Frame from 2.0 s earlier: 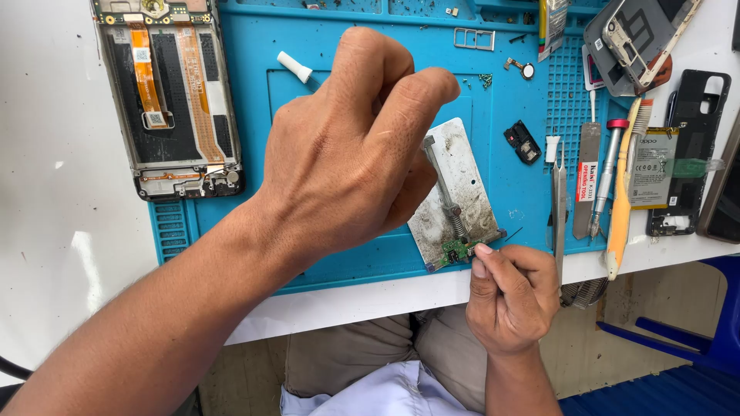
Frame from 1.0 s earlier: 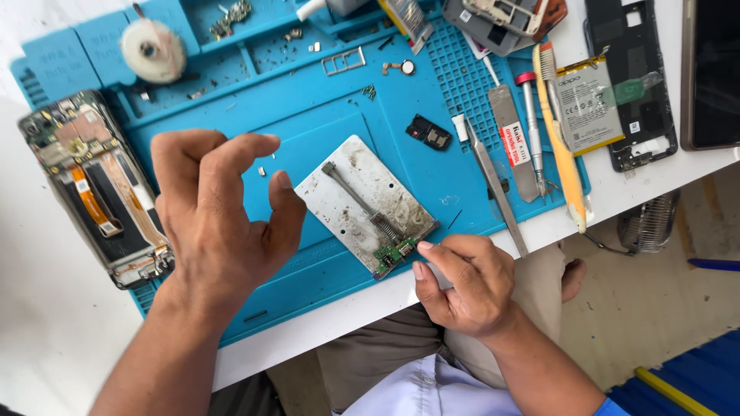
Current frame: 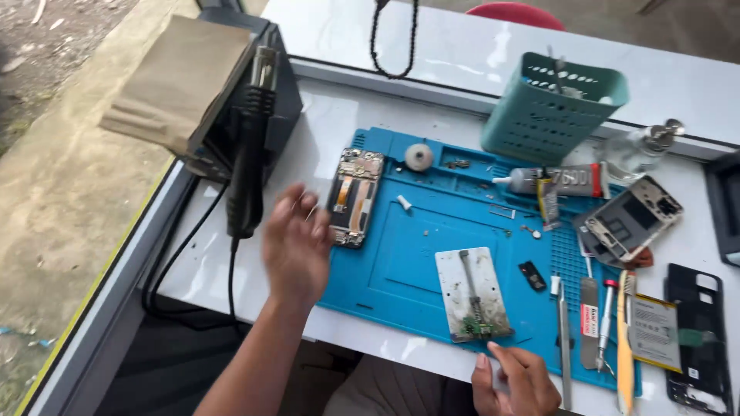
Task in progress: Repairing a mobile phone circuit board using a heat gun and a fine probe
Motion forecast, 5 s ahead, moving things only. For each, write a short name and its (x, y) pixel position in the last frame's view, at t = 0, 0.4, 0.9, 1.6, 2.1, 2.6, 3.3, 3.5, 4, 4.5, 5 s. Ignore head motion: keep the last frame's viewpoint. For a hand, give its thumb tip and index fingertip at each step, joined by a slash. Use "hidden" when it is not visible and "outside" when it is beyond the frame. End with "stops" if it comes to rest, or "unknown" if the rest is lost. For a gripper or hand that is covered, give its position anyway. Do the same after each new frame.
black heat gun handpiece: (250, 150) (246, 143) (231, 124) (173, 240) (182, 273) (203, 321) (189, 332) (196, 339) (218, 343) (225, 344) (231, 335)
left hand: (287, 207)/(299, 190) (222, 210)/(255, 201) (175, 217)/(218, 190) (44, 248)/(149, 197) (112, 244)/(184, 243) (188, 311)/(205, 259) (167, 319)/(218, 281) (184, 307)/(228, 321) (224, 314)/(253, 326) (230, 321)/(255, 328) (224, 319)/(256, 307)

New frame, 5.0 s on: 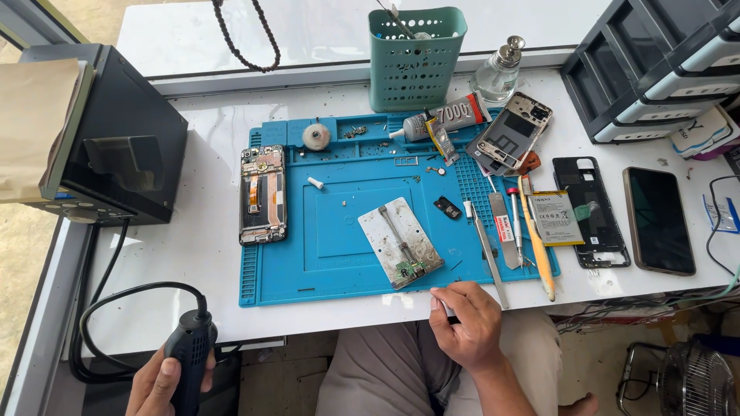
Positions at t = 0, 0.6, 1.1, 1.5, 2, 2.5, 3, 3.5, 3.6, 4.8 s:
left hand: (171, 356)/(208, 335) (184, 361)/(210, 347) (181, 362)/(207, 352) (185, 358)/(211, 353) (189, 357)/(212, 356) (187, 349)/(214, 353) (187, 351)/(215, 353) (184, 353)/(211, 356) stops
right hand: (436, 299)/(434, 291) (436, 299)/(434, 292) (436, 298)/(433, 290) (436, 298)/(434, 289) (437, 300)/(434, 291) (438, 299)/(435, 291) (437, 299)/(435, 292) (438, 298)/(436, 291) (437, 298)/(435, 291) (498, 281)/(507, 287)

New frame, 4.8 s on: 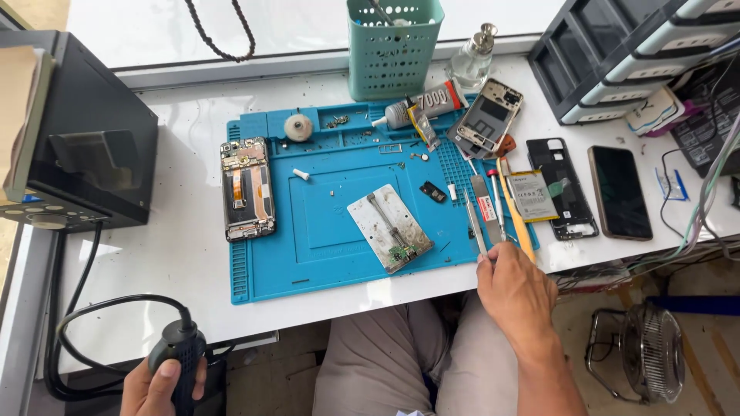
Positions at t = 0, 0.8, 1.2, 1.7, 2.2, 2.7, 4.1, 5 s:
black heat gun handpiece: (179, 373) (22, 242) (34, 139) (319, 140) (375, 170) (402, 177) stops
long steel tweezers: (478, 235) (501, 224) (502, 249) (499, 242) (509, 276) (503, 286) (473, 293) (470, 291)
left hand: (174, 359)/(204, 354) outside outside (278, 130)/(341, 135) (362, 161)/(381, 152) (397, 170)/(417, 154) (391, 178)/(409, 167) (388, 180)/(406, 161)
right hand: (484, 258)/(492, 263) (525, 249)/(520, 237) (523, 262)/(519, 248) (494, 236)/(494, 235) (483, 262)/(489, 253) (479, 278)/(487, 271) (452, 283)/(459, 276) (447, 281)/(455, 275)

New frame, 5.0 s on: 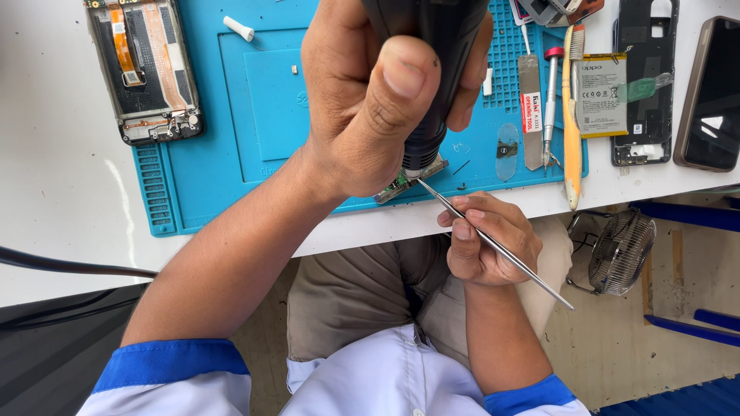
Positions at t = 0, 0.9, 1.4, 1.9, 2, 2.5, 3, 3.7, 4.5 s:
black heat gun handpiece: (437, 64) (434, 62) (432, 61) (430, 58) (431, 58) (432, 58) (430, 55) stops
left hand: (410, 65)/(458, 8) (408, 61)/(454, 8) (407, 62)/(451, 2) (404, 64)/(454, 8) (405, 68)/(451, 7) (408, 65)/(453, 5) (409, 68)/(452, 10) (402, 70)/(442, 8) (406, 71)/(441, 15)

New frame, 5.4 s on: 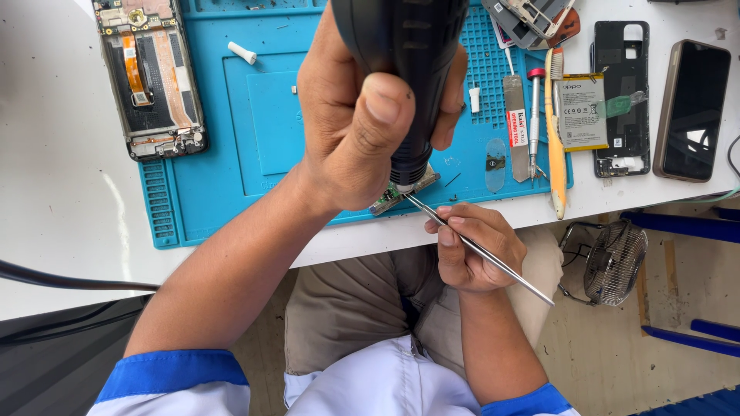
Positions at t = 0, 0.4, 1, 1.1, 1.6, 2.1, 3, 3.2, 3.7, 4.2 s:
black heat gun handpiece: (412, 76) (244, 54) (126, 325) (130, 327) (130, 312) stops
left hand: (389, 91)/(420, 45) outside/(293, 55) (128, 346)/(162, 299) (142, 344)/(163, 309) (151, 325)/(166, 298) (145, 326)/(163, 297) (141, 326)/(163, 298) stops

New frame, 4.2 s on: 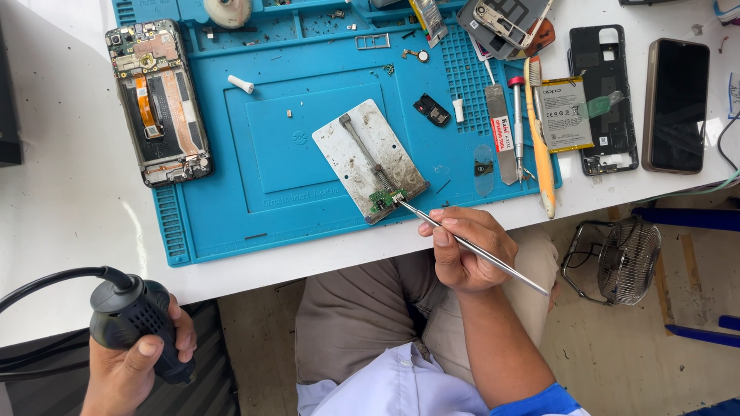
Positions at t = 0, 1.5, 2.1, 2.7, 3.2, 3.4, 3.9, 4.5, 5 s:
black heat gun handpiece: (141, 327) (120, 329) (177, 129) (307, 82) (307, 78) (306, 77) (302, 79) (293, 79) (288, 78)
left hand: (153, 342)/(174, 314) (134, 353)/(163, 310) (173, 173)/(261, 110) (312, 88)/(364, 56) (319, 96)/(367, 66) (319, 96)/(365, 69) (318, 100)/(364, 74) (307, 98)/(359, 70) (301, 97)/(355, 73)

